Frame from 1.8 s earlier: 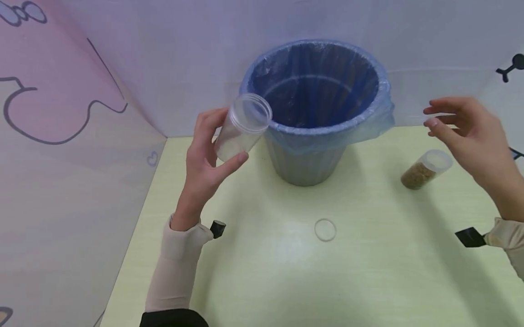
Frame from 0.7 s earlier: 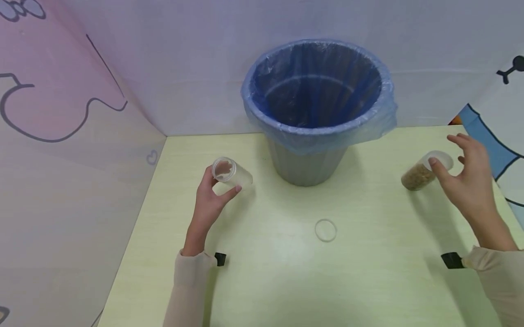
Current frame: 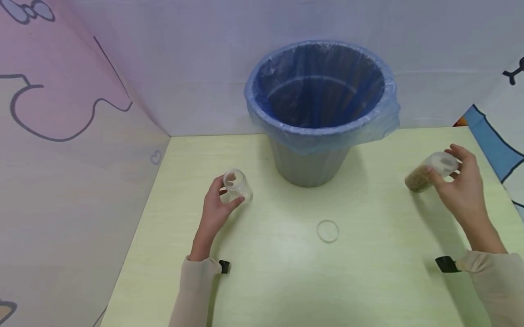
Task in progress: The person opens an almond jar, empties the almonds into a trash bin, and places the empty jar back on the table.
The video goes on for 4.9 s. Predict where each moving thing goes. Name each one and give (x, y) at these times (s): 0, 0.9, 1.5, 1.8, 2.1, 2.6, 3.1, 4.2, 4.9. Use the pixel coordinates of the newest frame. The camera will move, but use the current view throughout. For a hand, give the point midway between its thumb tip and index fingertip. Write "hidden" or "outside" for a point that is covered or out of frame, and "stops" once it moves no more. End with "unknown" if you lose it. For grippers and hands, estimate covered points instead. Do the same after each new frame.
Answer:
clear jar of almonds: (427, 173) (426, 176) (410, 180) (400, 184) (388, 186) (366, 189) (339, 198) (314, 209) (312, 215)
translucent almond jar lid: (444, 163) (444, 167) (431, 173) (423, 179) (413, 184) (391, 189) (363, 198) (332, 207) (329, 214)
left hand: (237, 187) (239, 189) (234, 185) (232, 180) (250, 183) (283, 190) (316, 205) (303, 205) (300, 210)
right hand: (440, 155) (440, 158) (419, 167) (411, 175) (399, 180) (378, 186) (352, 197) (328, 207) (322, 215)

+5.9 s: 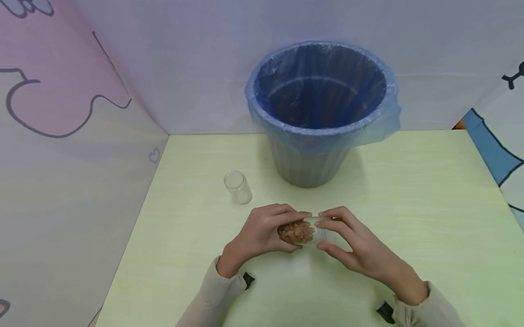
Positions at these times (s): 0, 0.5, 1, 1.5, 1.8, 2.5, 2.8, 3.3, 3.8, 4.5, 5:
clear jar of almonds: (303, 232) (308, 216) (310, 213) (313, 218) (312, 225) (309, 221) stops
translucent almond jar lid: (323, 233) (326, 211) (326, 208) (329, 212) (330, 218) (326, 217) stops
left hand: (304, 231) (305, 214) (302, 207) (306, 214) (310, 223) (305, 220) stops
right hand: (317, 234) (322, 208) (322, 204) (323, 211) (320, 216) (321, 213) (320, 215) stops

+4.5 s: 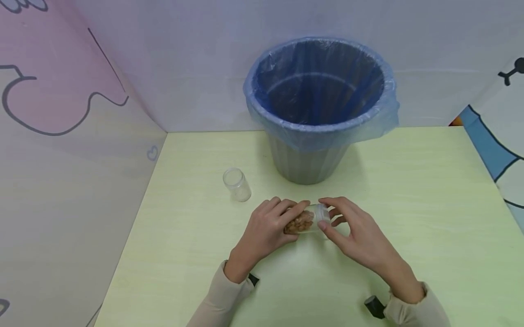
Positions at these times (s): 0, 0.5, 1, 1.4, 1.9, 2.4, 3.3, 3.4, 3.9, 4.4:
clear jar of almonds: (306, 219) (306, 219) (305, 220) (305, 220) (307, 222) (307, 220) (305, 219) (304, 218) (298, 214) (294, 203)
translucent almond jar lid: (323, 216) (324, 218) (322, 219) (322, 220) (324, 221) (324, 219) (327, 216) (328, 214) (337, 210) (346, 206)
left hand: (302, 219) (301, 217) (301, 219) (301, 218) (303, 220) (302, 217) (301, 218) (301, 218) (294, 213) (289, 199)
right hand: (318, 213) (319, 216) (317, 218) (318, 218) (322, 219) (321, 216) (324, 217) (326, 217) (335, 209) (346, 204)

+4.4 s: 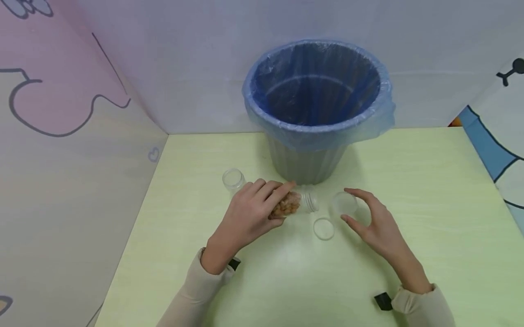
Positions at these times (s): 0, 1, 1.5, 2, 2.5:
clear jar of almonds: (292, 203) (266, 148) (260, 114) (267, 91) (272, 78)
translucent almond jar lid: (344, 206) (347, 216) stops
left hand: (287, 199) (259, 147) (255, 117) (260, 91) (265, 76)
right hand: (344, 204) (349, 218) (367, 190) (396, 126) (397, 75)

